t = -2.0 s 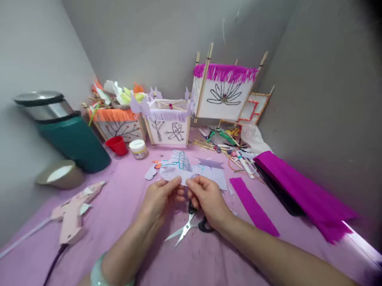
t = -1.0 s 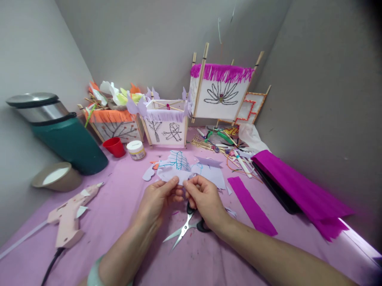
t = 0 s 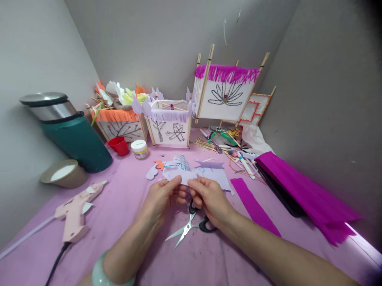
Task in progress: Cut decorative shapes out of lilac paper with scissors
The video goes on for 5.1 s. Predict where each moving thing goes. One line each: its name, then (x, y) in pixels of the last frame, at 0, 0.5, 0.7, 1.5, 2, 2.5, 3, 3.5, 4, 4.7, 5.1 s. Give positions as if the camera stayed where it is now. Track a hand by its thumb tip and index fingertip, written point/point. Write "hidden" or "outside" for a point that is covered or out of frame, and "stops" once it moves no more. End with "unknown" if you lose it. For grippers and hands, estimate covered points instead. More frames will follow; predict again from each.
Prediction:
black-handled scissors: (189, 226) (189, 226) (189, 226) (189, 228) (192, 236) (202, 224) (207, 223) (212, 193) (214, 197) (198, 228) (197, 224)
lilac paper with blue drawing: (178, 169) (176, 171) (176, 172) (170, 173) (167, 172) (160, 174) (164, 183) (173, 190) stops
left hand: (181, 178)/(185, 185) (187, 183)/(183, 184) (186, 184)/(181, 185) (182, 181)/(173, 181) (179, 179)/(171, 179) (178, 177)/(169, 178) (185, 184)/(178, 190) (195, 197)/(190, 195) (190, 197)/(181, 194) (193, 196)/(185, 195) (190, 193)/(183, 192)
right hand: (188, 179)/(193, 190) (185, 182)/(191, 190) (185, 183)/(191, 191) (193, 211)/(195, 205) (218, 235)/(207, 233) (213, 241)/(190, 227) (196, 225)/(194, 216) (196, 197)/(202, 187) (199, 202)/(202, 193) (187, 234)/(185, 229) (188, 230)/(185, 236)

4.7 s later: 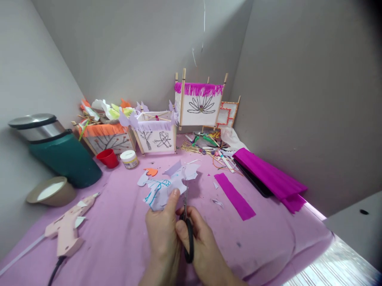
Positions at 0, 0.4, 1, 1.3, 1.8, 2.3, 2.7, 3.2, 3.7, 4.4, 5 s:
black-handled scissors: (186, 214) (185, 212) (185, 211) (186, 210) (185, 208) (197, 194) (194, 184) (194, 184) (193, 215) (190, 209) (189, 208)
left hand: (180, 189)/(174, 192) (177, 188)/(173, 190) (179, 191)/(176, 195) (179, 189)/(174, 190) (178, 188)/(173, 188) (179, 186)/(173, 183) (181, 190)/(175, 185) (178, 191)/(178, 189) (175, 190)/(172, 189) (179, 189)/(178, 194) (179, 189)/(178, 192)
right hand: (177, 220)/(176, 219) (178, 218)/(177, 225) (177, 218)/(178, 227) (180, 211)/(182, 224) (178, 207)/(184, 223) (183, 198)/(188, 193) (184, 190)/(188, 181) (184, 192)/(187, 182) (186, 220)/(185, 219) (180, 215)/(180, 220) (180, 215)/(181, 219)

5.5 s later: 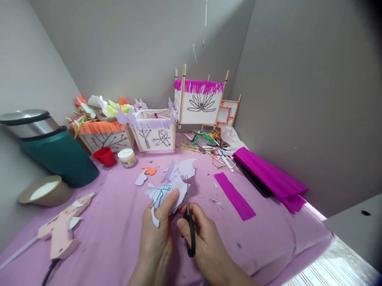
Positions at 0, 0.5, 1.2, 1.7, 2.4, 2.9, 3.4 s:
black-handled scissors: (188, 210) (188, 210) (186, 214) (181, 215) (178, 215) (176, 220) (176, 221)
lilac paper with blue drawing: (165, 191) (165, 191) (160, 192) (154, 188) (151, 188) (146, 189) (146, 191)
left hand: (177, 190)/(176, 193) (177, 190)/(175, 194) (173, 193)/(170, 193) (165, 189)/(166, 187) (161, 190)/(161, 186) (157, 192)/(159, 189) (156, 193)/(158, 192)
right hand: (177, 219)/(180, 221) (178, 220)/(180, 221) (175, 223)/(179, 224) (172, 228)/(177, 229) (169, 228)/(173, 229) (167, 236)/(171, 232) (166, 239)/(172, 234)

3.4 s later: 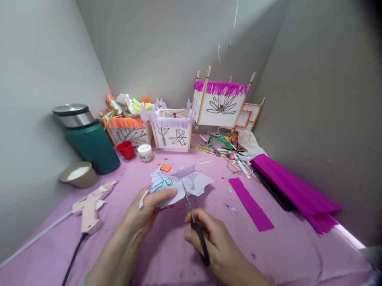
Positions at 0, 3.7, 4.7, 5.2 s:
black-handled scissors: (192, 218) (196, 228) (195, 171) (198, 170)
lilac paper with blue drawing: (165, 185) (165, 194) (174, 172) (177, 169)
left hand: (175, 188)/(175, 187) (170, 207)/(173, 206) (186, 182)/(182, 182) (188, 178)/(185, 180)
right hand: (182, 233)/(187, 230) (187, 246)/(193, 242) (187, 181)/(189, 170) (188, 178)/(191, 170)

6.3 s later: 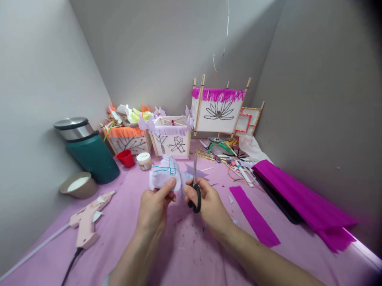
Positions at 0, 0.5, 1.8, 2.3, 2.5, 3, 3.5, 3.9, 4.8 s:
black-handled scissors: (195, 183) (178, 204) (185, 200) (185, 199) (184, 199) (184, 199) (184, 201) (185, 202) (188, 203)
lilac paper with blue drawing: (167, 173) (155, 168) (169, 171) (169, 172) (168, 172) (167, 171) (165, 174) (163, 176) (165, 179)
left hand: (178, 179)/(172, 181) (166, 173)/(160, 178) (177, 180)/(174, 181) (177, 181)/(174, 180) (176, 181)/(173, 181) (175, 181)/(170, 184) (172, 183)/(167, 185) (171, 187)/(169, 185) (172, 189)/(171, 184)
right hand: (184, 186)/(187, 186) (177, 208)/(175, 217) (176, 210)/(178, 207) (176, 208)/(179, 208) (176, 208)/(180, 208) (174, 212)/(180, 208) (174, 220)/(181, 211) (179, 222)/(183, 213) (186, 227)/(187, 215)

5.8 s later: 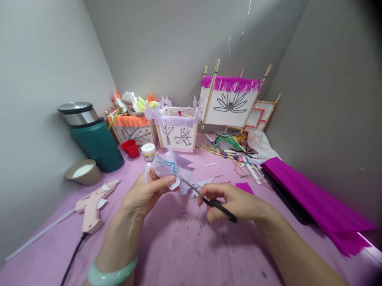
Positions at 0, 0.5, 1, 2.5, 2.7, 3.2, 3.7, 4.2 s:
black-handled scissors: (202, 196) (206, 174) (211, 172) (195, 191) stops
lilac paper with blue drawing: (166, 167) (179, 169) (187, 167) (172, 164) (172, 165) (177, 166) stops
left hand: (177, 176)/(175, 170) (191, 177)/(183, 175) (196, 177)/(191, 184) (180, 174)/(177, 176) (181, 174)/(178, 175) (184, 176)/(182, 177) stops
right hand: (205, 224)/(200, 209) (191, 183)/(198, 174) (197, 180)/(203, 172) (195, 212)/(192, 202) (193, 212)/(190, 201) (194, 211)/(190, 201) (191, 212)/(190, 203) (187, 211)/(191, 204)

